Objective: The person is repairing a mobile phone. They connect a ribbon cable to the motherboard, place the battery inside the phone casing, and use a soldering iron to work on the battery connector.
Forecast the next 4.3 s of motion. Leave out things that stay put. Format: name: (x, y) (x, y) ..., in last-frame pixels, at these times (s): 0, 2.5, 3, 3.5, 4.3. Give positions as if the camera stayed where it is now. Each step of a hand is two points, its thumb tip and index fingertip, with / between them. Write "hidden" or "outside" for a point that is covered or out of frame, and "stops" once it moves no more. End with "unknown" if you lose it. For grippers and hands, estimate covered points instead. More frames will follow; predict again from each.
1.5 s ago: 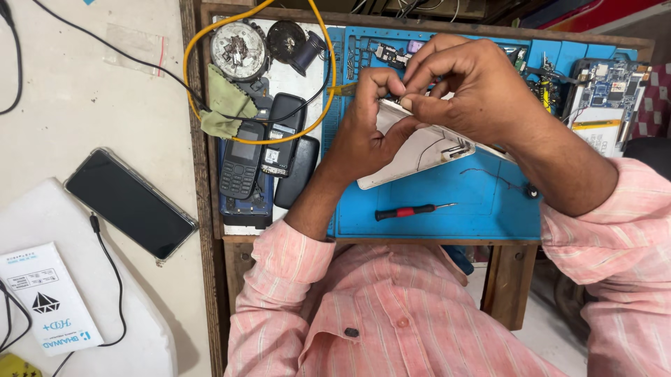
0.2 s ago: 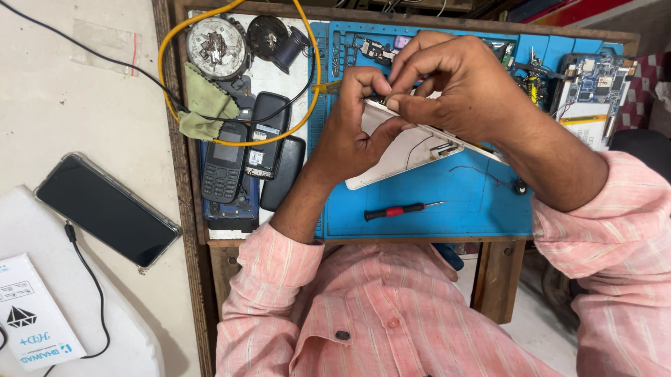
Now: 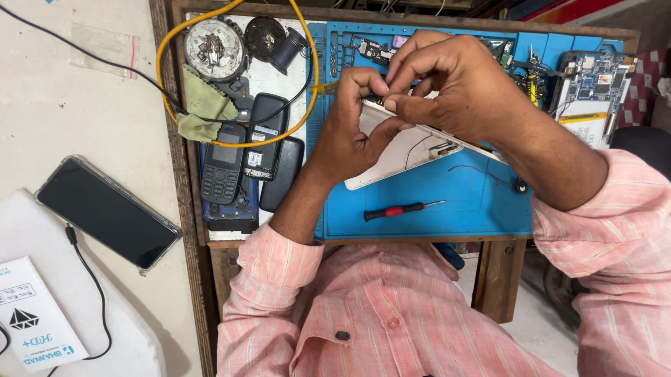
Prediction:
white opened tablet body: (432, 130) hidden (445, 178) (435, 178) (438, 213)

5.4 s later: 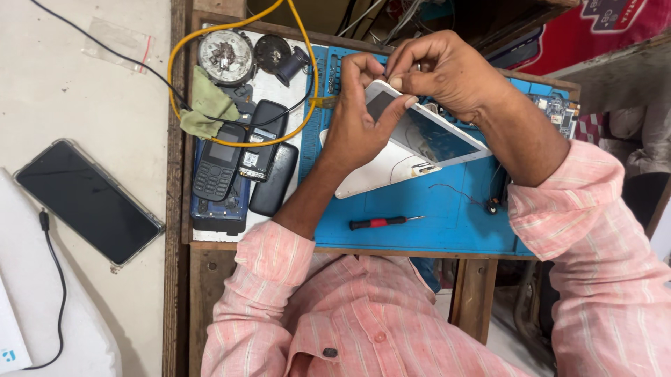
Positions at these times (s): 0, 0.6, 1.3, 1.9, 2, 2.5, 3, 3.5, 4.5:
white opened tablet body: (421, 128) (421, 131) (423, 138) (421, 151) (422, 151) (426, 155) (427, 157) (428, 158) (390, 195)
left hand: (414, 99)/(380, 63) (411, 105)/(380, 73) (410, 113)/(379, 81) (408, 127)/(380, 99) (408, 130)/(379, 104) (413, 134)/(385, 112) (414, 135)/(389, 110) (414, 137)/(389, 111) (359, 217)/(350, 187)
right hand: (382, 85)/(379, 77) (378, 90)/(379, 82) (384, 98)/(384, 92) (388, 112)/(392, 108) (387, 114)/(391, 112) (393, 120)/(398, 118) (396, 123)/(398, 118) (397, 124)/(399, 118) (425, 229)/(421, 191)

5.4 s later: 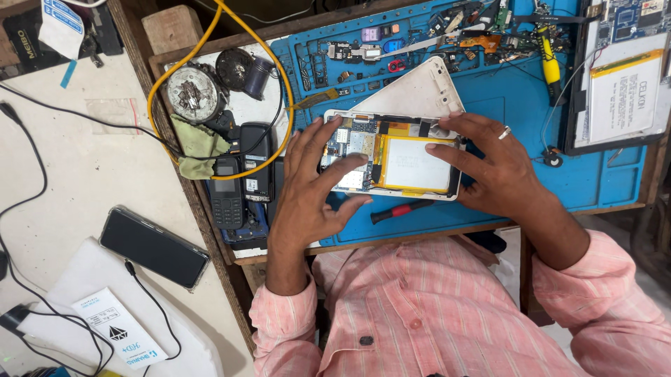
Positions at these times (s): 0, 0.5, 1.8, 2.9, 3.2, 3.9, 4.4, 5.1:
white opened tablet body: (390, 156) (401, 161) (348, 146) (327, 144) (344, 149) (410, 144) (410, 138) (405, 137)
silver battery with yellow tape edges: (414, 164) (415, 170) (340, 160) hidden hidden (446, 145) stops
small grey strip: hidden hidden (432, 146) (428, 137) (426, 137) (505, 116) (498, 112) (498, 112)
left hand: (369, 202)/(363, 162) (385, 207)/(378, 159) (367, 189)/(340, 91) (356, 208)/(310, 97) (379, 207)/(332, 94) (448, 183)/(449, 90) (449, 181)/(463, 90) (444, 179)/(462, 92)
right hand: (440, 179)/(431, 148) (458, 178)/(438, 150) (453, 150)/(443, 138) (445, 144)/(451, 131) (441, 145)/(448, 129) (520, 118)/(524, 111) (466, 154)/(488, 87) (476, 120)/(493, 85)

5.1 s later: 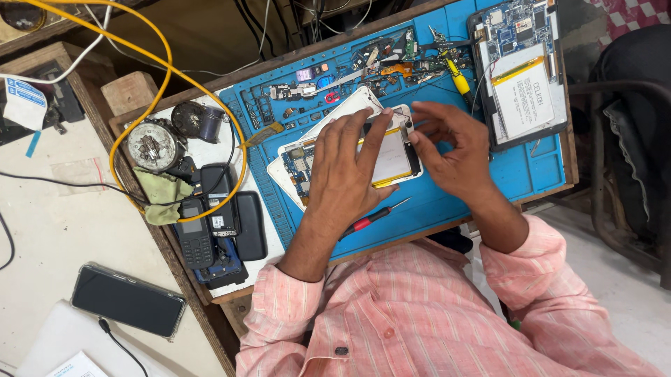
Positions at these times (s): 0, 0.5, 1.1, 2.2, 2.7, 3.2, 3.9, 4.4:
white opened tablet body: (351, 157) (349, 155) (352, 155) (347, 151) (348, 151) (355, 146) (357, 147) (372, 137)
silver battery with yellow tape edges: (386, 156) (383, 155) (386, 155) (381, 149) (382, 149) (372, 149) (375, 141) (378, 137)
thin loose wire: (402, 117) (400, 118) (409, 115) (504, 71) (430, 75) hidden hidden hidden
left hand: (395, 190)/(388, 112) (394, 192)/(375, 109) (394, 191)/(377, 111) (393, 185)/(373, 108) (396, 186)/(373, 106) (356, 156)/(299, 87) (312, 113)/(300, 92) (361, 156)/(339, 118)
right hand: (411, 134)/(416, 103) (407, 117)/(411, 113) (413, 116)/(413, 119) (492, 85)/(499, 86) (439, 93)/(429, 86) (426, 114)/(424, 103) (393, 166)/(378, 114) (391, 164)/(378, 103)

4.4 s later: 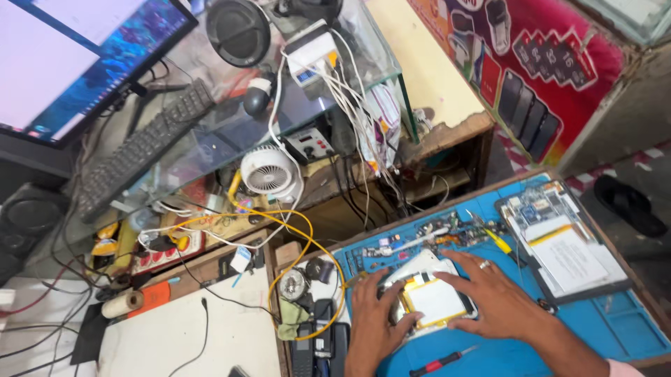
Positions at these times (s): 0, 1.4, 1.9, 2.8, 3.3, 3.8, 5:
white opened tablet body: (430, 301) (429, 307) (429, 308) (431, 310) (432, 310) (439, 323) (438, 317)
silver battery with yellow tape edges: (436, 301) (446, 308) (442, 306) (439, 306) (442, 305) (414, 329) (428, 319)
left hand: (421, 317)/(400, 283) (447, 342)/(427, 287) (430, 326)/(432, 292) (428, 323)/(428, 286) (427, 324)/(429, 288) (428, 339)/(409, 303) (437, 332)/(422, 293)
right hand: (454, 329)/(432, 272) (464, 332)/(449, 282) (461, 330)/(455, 285) (468, 297)/(457, 282) (467, 291)/(458, 278) (471, 297)/(463, 284) (464, 293)/(462, 279)

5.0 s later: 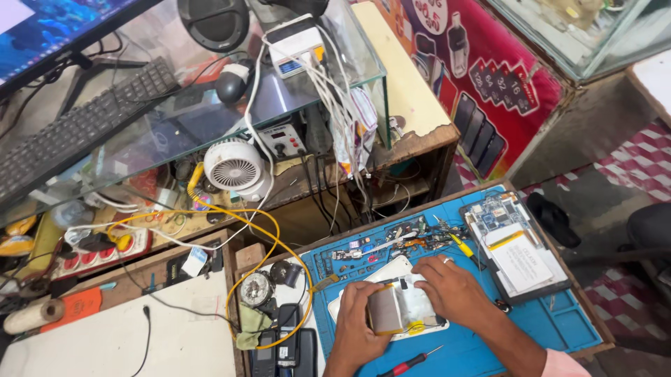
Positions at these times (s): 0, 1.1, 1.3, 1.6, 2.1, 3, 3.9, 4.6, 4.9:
silver battery with yellow tape edges: (385, 311) (392, 309) (392, 310) (393, 310) (394, 309) (395, 303) (417, 299) (426, 304) (426, 304)
left hand: (392, 324)/(381, 286) (396, 325)/(385, 284) (397, 325)/(385, 284) (397, 324)/(385, 285) (394, 326)/(387, 284) (408, 329)/(384, 282) (394, 348)/(370, 293) (393, 360)/(379, 329) (395, 359)/(379, 326)
right hand: (418, 286)/(416, 273) (410, 288)/(412, 274) (411, 289)/(412, 275) (410, 289)/(412, 275) (424, 290)/(422, 271) (427, 284)/(416, 267) (444, 293)/(428, 273) (456, 293)/(434, 277) (457, 296)/(436, 279)

